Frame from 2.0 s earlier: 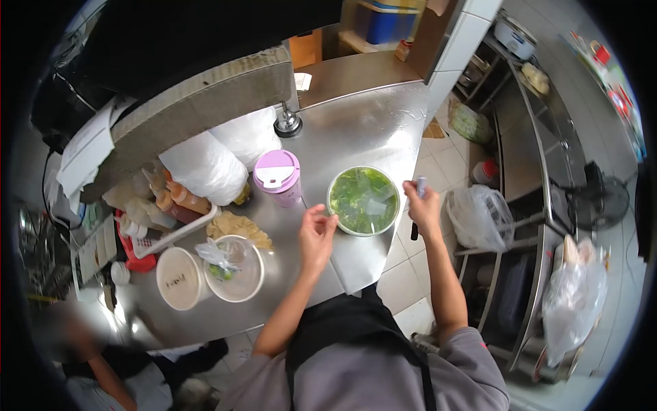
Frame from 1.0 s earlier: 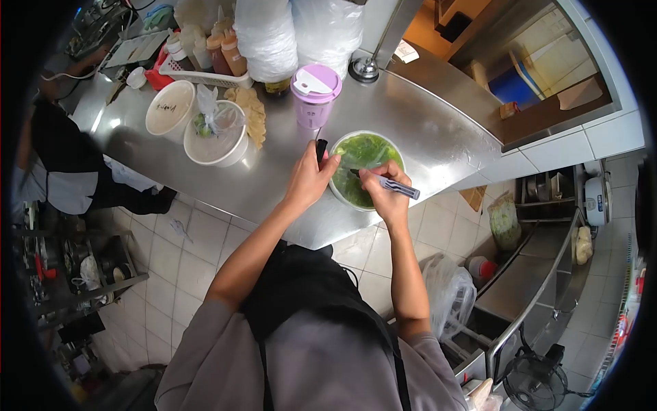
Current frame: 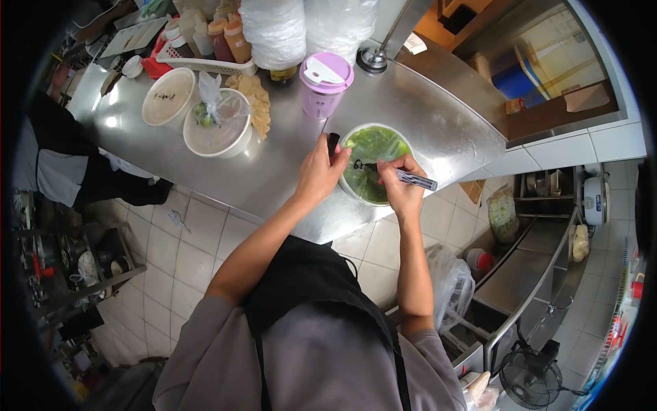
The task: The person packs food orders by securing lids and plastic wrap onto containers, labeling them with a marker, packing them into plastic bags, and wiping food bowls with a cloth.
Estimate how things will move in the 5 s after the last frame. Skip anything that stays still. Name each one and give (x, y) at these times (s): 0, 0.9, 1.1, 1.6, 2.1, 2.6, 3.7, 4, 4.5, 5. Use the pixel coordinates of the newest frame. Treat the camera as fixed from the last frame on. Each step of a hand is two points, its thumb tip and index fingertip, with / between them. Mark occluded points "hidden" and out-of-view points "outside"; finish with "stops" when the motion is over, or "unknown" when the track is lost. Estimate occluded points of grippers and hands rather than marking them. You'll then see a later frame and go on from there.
marker pen: (406, 177) (414, 178) (413, 178) (423, 183) (430, 184) (402, 169) (141, 29) hidden hidden hidden
black marker cap: (333, 144) (333, 144) (334, 144) (334, 145) (333, 145) (328, 166) (137, 45) hidden hidden hidden
left hand: (349, 150)/(334, 150) (349, 150)/(334, 152) (349, 151)/(333, 151) (349, 151)/(333, 151) (349, 151)/(333, 151) (334, 175)/(324, 162) (142, 197)/(137, 178) (144, 209)/(140, 190) (157, 165)/(165, 152) (234, 207)/(247, 190)
right hand: (382, 162)/(388, 171) (389, 163)/(394, 175) (393, 163)/(397, 175) (402, 167)/(407, 179) (410, 168)/(414, 180) (384, 166)/(382, 158) (138, 31)/(141, 25) (159, 7)/(162, 7) (309, 18)/(324, 27) (470, 6)/outside

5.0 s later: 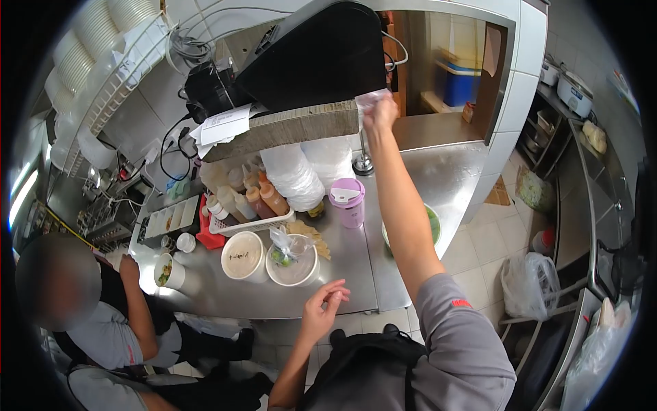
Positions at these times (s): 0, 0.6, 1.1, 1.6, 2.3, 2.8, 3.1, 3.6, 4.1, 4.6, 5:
lidded round container of green food: (423, 226) (423, 226) (423, 226) (423, 226) (423, 226) (423, 226) (423, 226) (411, 229) (416, 221) (370, 245) (360, 265)
clear plastic bag: (372, 102) (393, 265) (322, 267) (338, 318) (355, 289) (352, 272) (354, 264) (347, 268) stops
left hand: (340, 294)/(342, 282) (353, 251)/(365, 248) (314, 294)/(306, 291) (282, 306)/(290, 308) (355, 315)/(358, 292) (352, 293)/(343, 266) (356, 280)/(357, 270) (390, 236)/(381, 232) (394, 227)/(388, 231) (343, 255)/(338, 256) (330, 272)/(328, 274)
right hand: (387, 91)/(377, 92) (450, 204)/(436, 200) (363, 309)/(361, 295) (382, 284)/(379, 291) (348, 312)/(348, 300) (363, 289)/(351, 267) (369, 270)/(362, 257) (437, 212)/(435, 217) (442, 205)/(442, 209) (404, 227)/(407, 231) (387, 238)/(389, 244)

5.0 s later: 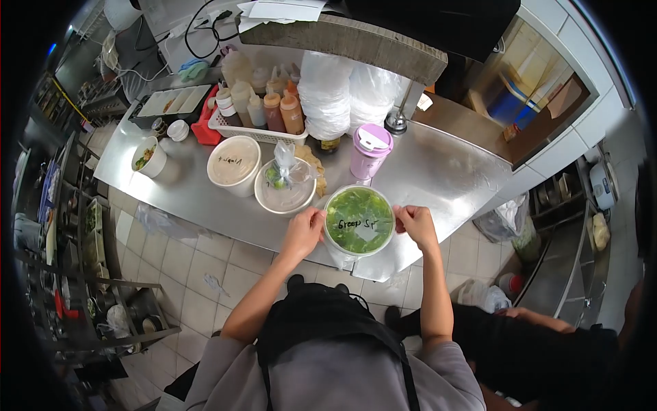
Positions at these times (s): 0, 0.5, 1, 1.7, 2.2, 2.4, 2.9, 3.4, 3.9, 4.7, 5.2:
lidded round container of green food: (358, 221) (367, 234) stops
clear plastic bag: (347, 257) (357, 255) (365, 248) (373, 252) (380, 246) (379, 244) (387, 234) (389, 236) (411, 238) (420, 249) (419, 251)
left hand: (324, 215)/(320, 216) (322, 212)/(327, 217) (355, 186)/(354, 188) (392, 214)/(399, 208) (395, 217)/(400, 212) (398, 220)/(393, 218) (403, 215)/(383, 212) (399, 202)/(384, 200) (402, 218)/(391, 217) (402, 227)/(392, 226) (398, 227)/(392, 223)
right hand: (395, 206)/(393, 212) (391, 210)/(387, 214) (395, 199)/(391, 205) (405, 211)/(399, 213) (401, 207)/(403, 207) (399, 200)/(399, 201) (402, 202)/(403, 203) (394, 218)/(385, 215) (390, 234)/(386, 230) (385, 245)/(382, 245) (386, 243)/(383, 236)

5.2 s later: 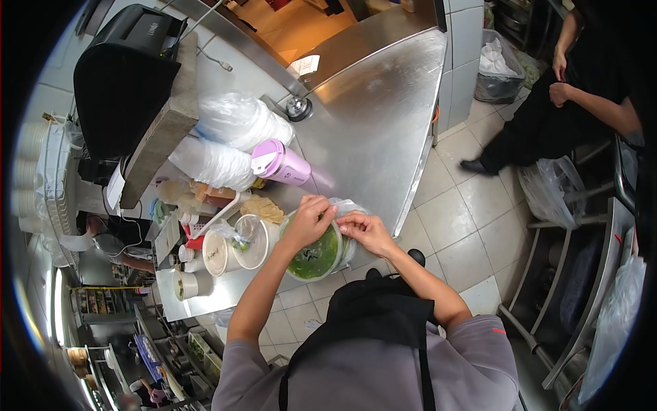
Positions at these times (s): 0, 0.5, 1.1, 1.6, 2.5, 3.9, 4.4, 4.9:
lidded round container of green food: (312, 248) (312, 248) (312, 248) (312, 248) (312, 248) (312, 248) (312, 248) (284, 257)
clear plastic bag: (340, 233) (340, 232) (339, 233) (338, 232) (340, 234) (337, 237) (329, 233) (324, 236)
left hand: (335, 210)/(331, 211) (335, 209)/(330, 210) (335, 209)/(330, 210) (336, 209)/(330, 211) (344, 218)/(334, 221) (336, 218)/(343, 194) (306, 216)/(304, 199) (298, 207)/(301, 203)
right hand: (342, 230)/(337, 226) (342, 234)/(337, 226) (343, 234)/(341, 230) (344, 237)/(344, 232) (362, 213)/(361, 225) (344, 220)/(352, 211) (337, 218)/(342, 215) (341, 217)/(342, 208)

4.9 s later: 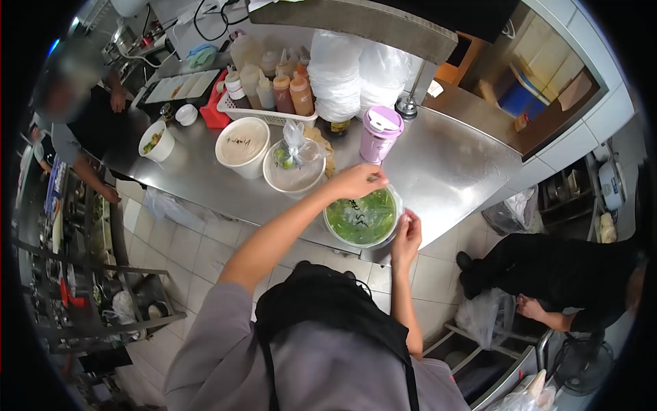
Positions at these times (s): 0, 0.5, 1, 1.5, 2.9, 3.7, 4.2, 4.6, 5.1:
lidded round container of green food: (361, 213) (359, 210) (375, 208) stops
clear plastic bag: (377, 219) (363, 231) (367, 234) (358, 234) (364, 204) (370, 216) (362, 196) (371, 201) (364, 193)
left hand: (387, 182)/(382, 180) (314, 206)/(324, 205) (324, 215)/(321, 215) (311, 207)/(314, 210) (332, 181)/(329, 179) (332, 204)/(329, 219) (360, 208)/(359, 199) (395, 232)/(407, 222) (338, 219)/(342, 192)
right hand: (404, 217)/(405, 211) (370, 245)/(391, 234) (391, 237)/(387, 234) (387, 241)/(373, 240) (404, 192)/(410, 193) (399, 244)/(406, 246) (402, 224)/(414, 210) (405, 194)/(402, 198) (430, 184)/(425, 174)

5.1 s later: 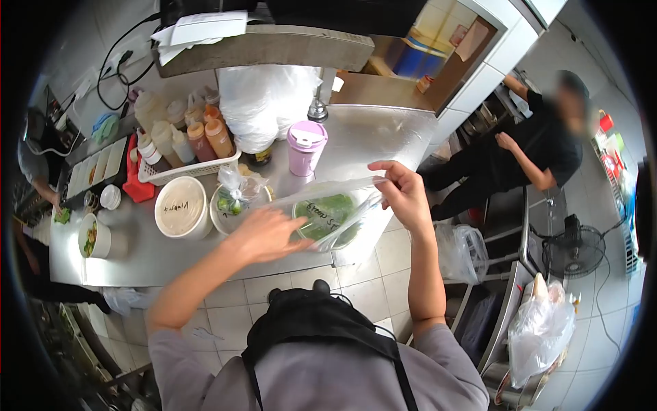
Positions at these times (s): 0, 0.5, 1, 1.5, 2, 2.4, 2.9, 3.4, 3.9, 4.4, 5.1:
clear plastic bag: (323, 211) (326, 209) (332, 212) (320, 211) (339, 212) (354, 217) (346, 222) (341, 216) (341, 214) (335, 211) (335, 217)
left hand: (311, 244)/(300, 218) (258, 228)/(257, 208) (329, 195)/(332, 190) (339, 230)/(324, 189) (344, 222)/(358, 200) (345, 220)/(350, 196) (341, 220)/(337, 199) (344, 214)/(340, 210) (348, 216)/(343, 211) (344, 213)/(348, 210) (335, 217)/(343, 212)
right hand: (380, 180)/(371, 173) (383, 176)/(372, 175) (336, 247)/(349, 169) (304, 207)/(311, 204) (313, 213)/(331, 186) (313, 258)/(320, 250) (354, 214)/(354, 224) (352, 219)/(362, 204) (358, 218)/(364, 220) (314, 208)/(298, 197) (315, 207)/(313, 198)

